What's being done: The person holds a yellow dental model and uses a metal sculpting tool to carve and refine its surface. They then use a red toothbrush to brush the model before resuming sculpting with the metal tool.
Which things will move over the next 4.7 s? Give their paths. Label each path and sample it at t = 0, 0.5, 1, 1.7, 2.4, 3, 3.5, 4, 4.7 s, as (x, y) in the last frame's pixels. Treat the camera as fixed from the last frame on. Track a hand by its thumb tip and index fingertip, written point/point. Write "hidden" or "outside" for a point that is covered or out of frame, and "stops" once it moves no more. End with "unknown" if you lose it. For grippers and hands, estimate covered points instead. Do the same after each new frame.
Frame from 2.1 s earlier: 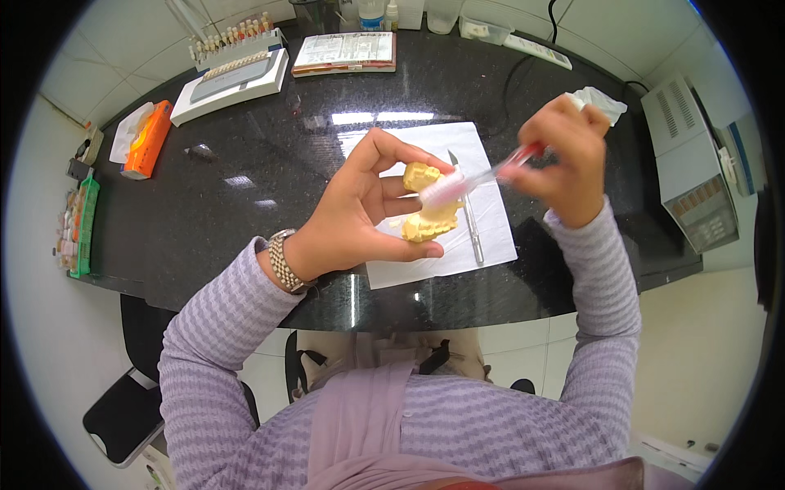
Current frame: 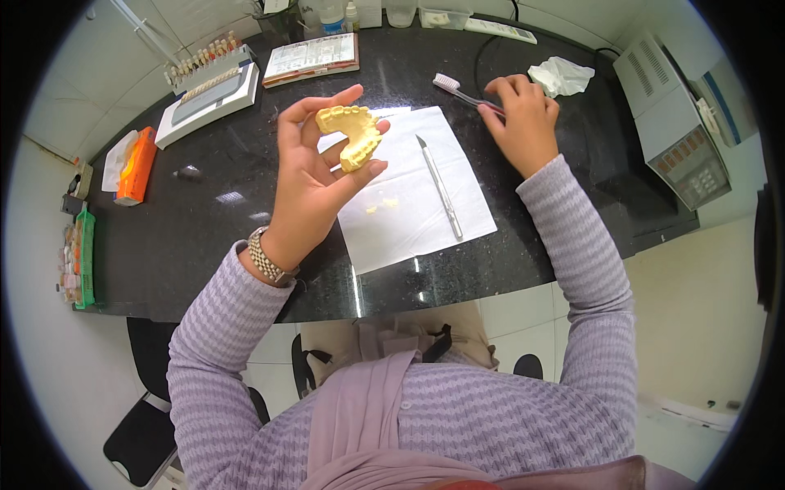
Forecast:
yellow dental model: (355, 135) (382, 158) (375, 178) (395, 201) (397, 224) (398, 223) (406, 225) stops
metal sculpting tool: (440, 187) (445, 207) (485, 132) (476, 147) (469, 148) (476, 161) (482, 189) (486, 201) (486, 210)
left hand: (377, 166)/(338, 96) (396, 199)/(376, 104) (372, 205)/(388, 137) (408, 254)/(400, 172) (397, 308)/(407, 197) (413, 296)/(406, 198) (431, 286)/(407, 199) (432, 295)/(408, 195) (434, 282)/(407, 198)
right hand: (487, 102)/(499, 99) (435, 168)/(424, 158) (469, 132)/(461, 111) (468, 158)/(459, 145) (455, 158)/(454, 149) (440, 203)/(450, 181) (432, 213)/(445, 197) (434, 216)/(449, 202) (432, 221)/(449, 211)

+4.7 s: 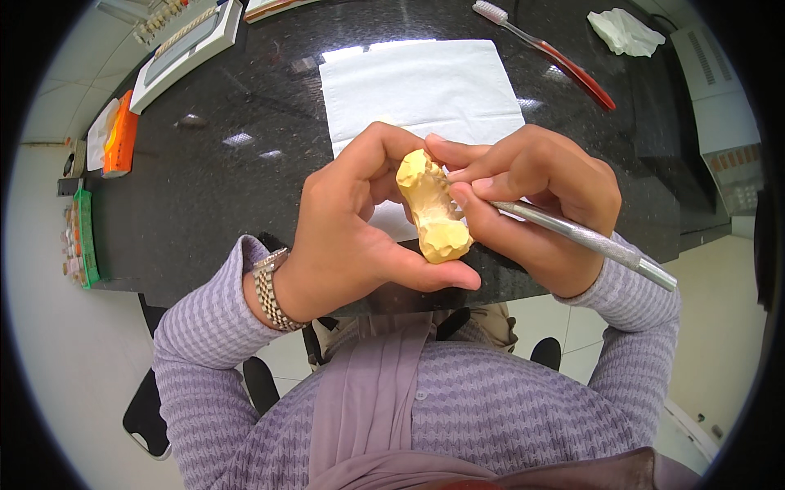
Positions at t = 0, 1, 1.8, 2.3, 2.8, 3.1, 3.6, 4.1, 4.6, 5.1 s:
metal sculpting tool: (567, 228) (567, 217) (568, 200) (569, 196) (567, 195) (565, 188) (565, 191) (563, 187) (562, 185) (565, 193)
left hand: (463, 294)/(433, 165) (463, 295)/(432, 168) (465, 291)/(437, 170) (464, 295)/(436, 173) (464, 313)/(435, 168) (462, 293)/(435, 171) (460, 296)/(436, 174) (459, 296)/(433, 176) (458, 297)/(431, 176) (455, 299)/(426, 180)
right hand: (469, 201)/(495, 193) (468, 200)/(491, 188) (466, 189)/(489, 184) stops

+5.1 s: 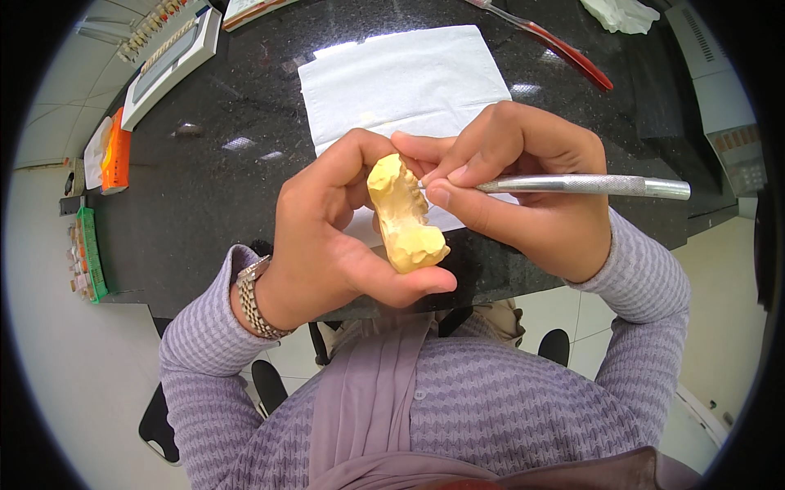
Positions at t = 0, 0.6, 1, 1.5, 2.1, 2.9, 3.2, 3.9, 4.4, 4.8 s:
yellow dental model: (404, 214) (403, 218) (406, 219) (404, 215) (401, 208) (365, 195) (381, 205) (403, 213) (377, 213) (382, 215)
metal sculpting tool: (558, 184) (556, 186) (554, 188) (556, 187) (559, 161) (553, 110) (561, 146) (564, 204) (564, 148) (559, 204)
right hand: (445, 185)/(472, 183) (442, 190)/(470, 186) (444, 187)/(471, 186) (445, 183)/(472, 181) (449, 174)/(473, 167) (488, 106)/(496, 96) (478, 157)/(499, 127) (469, 203)/(500, 186) (482, 163)/(505, 138) (465, 212)/(484, 190)

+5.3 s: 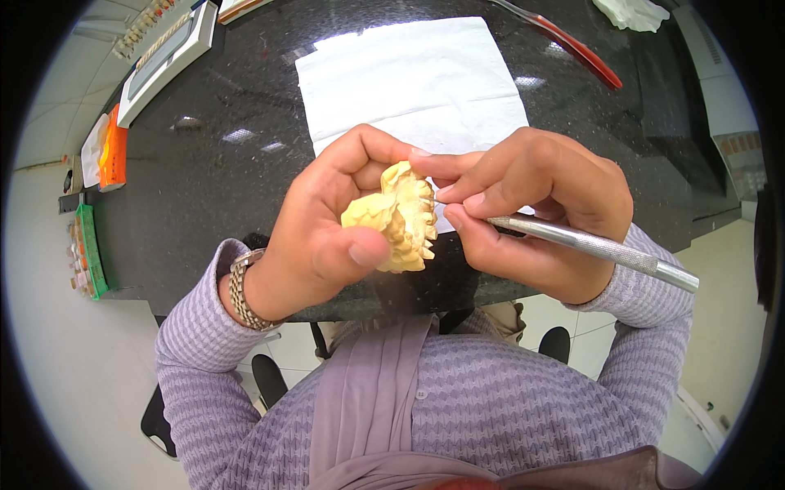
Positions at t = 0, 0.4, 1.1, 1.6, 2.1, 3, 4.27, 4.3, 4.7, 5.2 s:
yellow dental model: (397, 218) (401, 220) (412, 230) (403, 233) (396, 230) (402, 228) (411, 232) (411, 231) (411, 238) (417, 238)
metal sculpting tool: (570, 238) (566, 256) (562, 283) (575, 255) (574, 252) (571, 261) (569, 279) (570, 277) (572, 276) (583, 265)
left hand: (367, 245)/(419, 157) (387, 276)/(412, 153) (406, 345)/(407, 163) (368, 353)/(410, 165) (354, 321)/(413, 164) (365, 304)/(416, 159) (381, 363)/(413, 163) (380, 365)/(413, 162) (382, 374)/(411, 171) (390, 372)/(415, 168)
right hand: (466, 212)/(498, 211) (463, 223)/(493, 222) (465, 233)/(487, 233) (464, 228)/(502, 227) (464, 228)/(499, 226) (466, 229)/(496, 228) (460, 228)/(491, 232) (461, 228)/(492, 231) (462, 234)/(494, 230) (466, 224)/(506, 228)

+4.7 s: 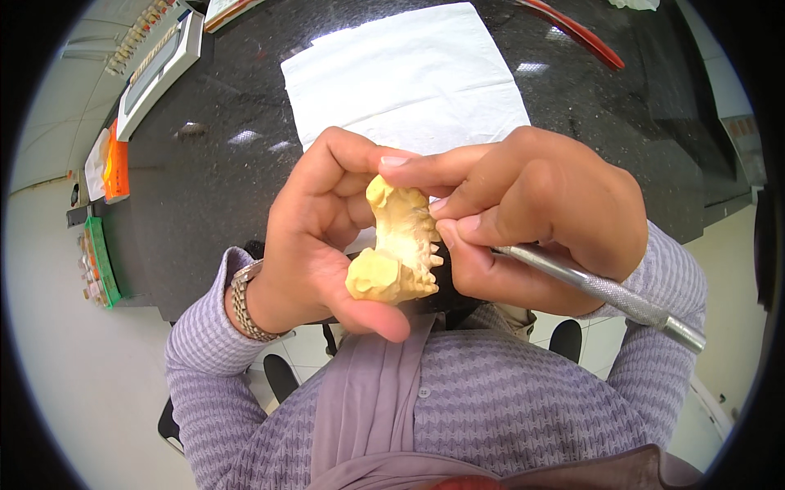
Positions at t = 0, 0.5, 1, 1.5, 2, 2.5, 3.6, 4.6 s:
yellow dental model: (399, 240) (404, 240) (408, 233) (406, 234) (392, 233) (423, 207) (409, 214) (413, 222)
metal sculpting tool: (574, 276) (586, 264) (572, 284) (579, 271) (583, 226) (582, 193) (549, 224) (549, 233)
left hand: (372, 380)/(398, 169) (381, 379)/(402, 166) (399, 366)/(399, 166) (384, 368)/(398, 167) (353, 351)/(402, 158) (426, 313)/(389, 134) (424, 313)/(375, 149) (426, 338)/(378, 149)
right hand: (456, 232)/(486, 229) (459, 222)/(499, 226) (457, 223)/(487, 227) (457, 216)/(490, 224) (463, 216)/(493, 209) (478, 184)/(504, 164) (459, 223)/(462, 199) (467, 235)/(464, 215)

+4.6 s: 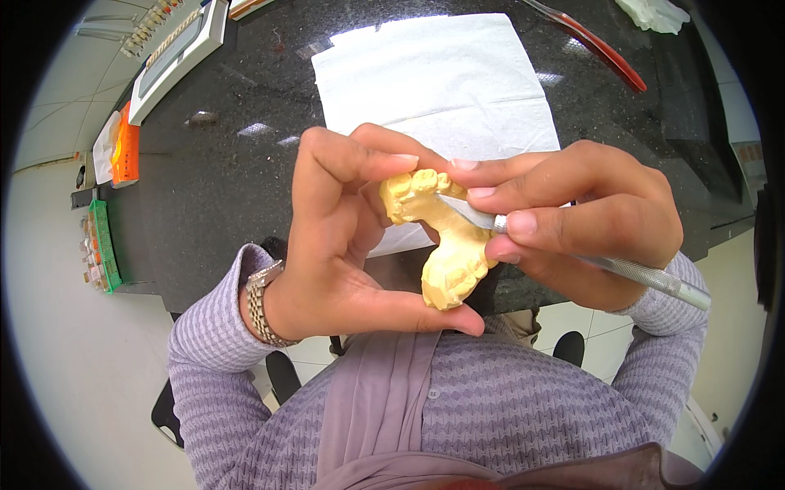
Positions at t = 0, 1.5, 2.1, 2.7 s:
metal sculpting tool: (579, 252) (575, 245) (576, 236) (576, 237)
right hand: (498, 248)/(507, 231) (490, 257)/(502, 228) (502, 249)/(514, 214) (499, 248)/(513, 221)

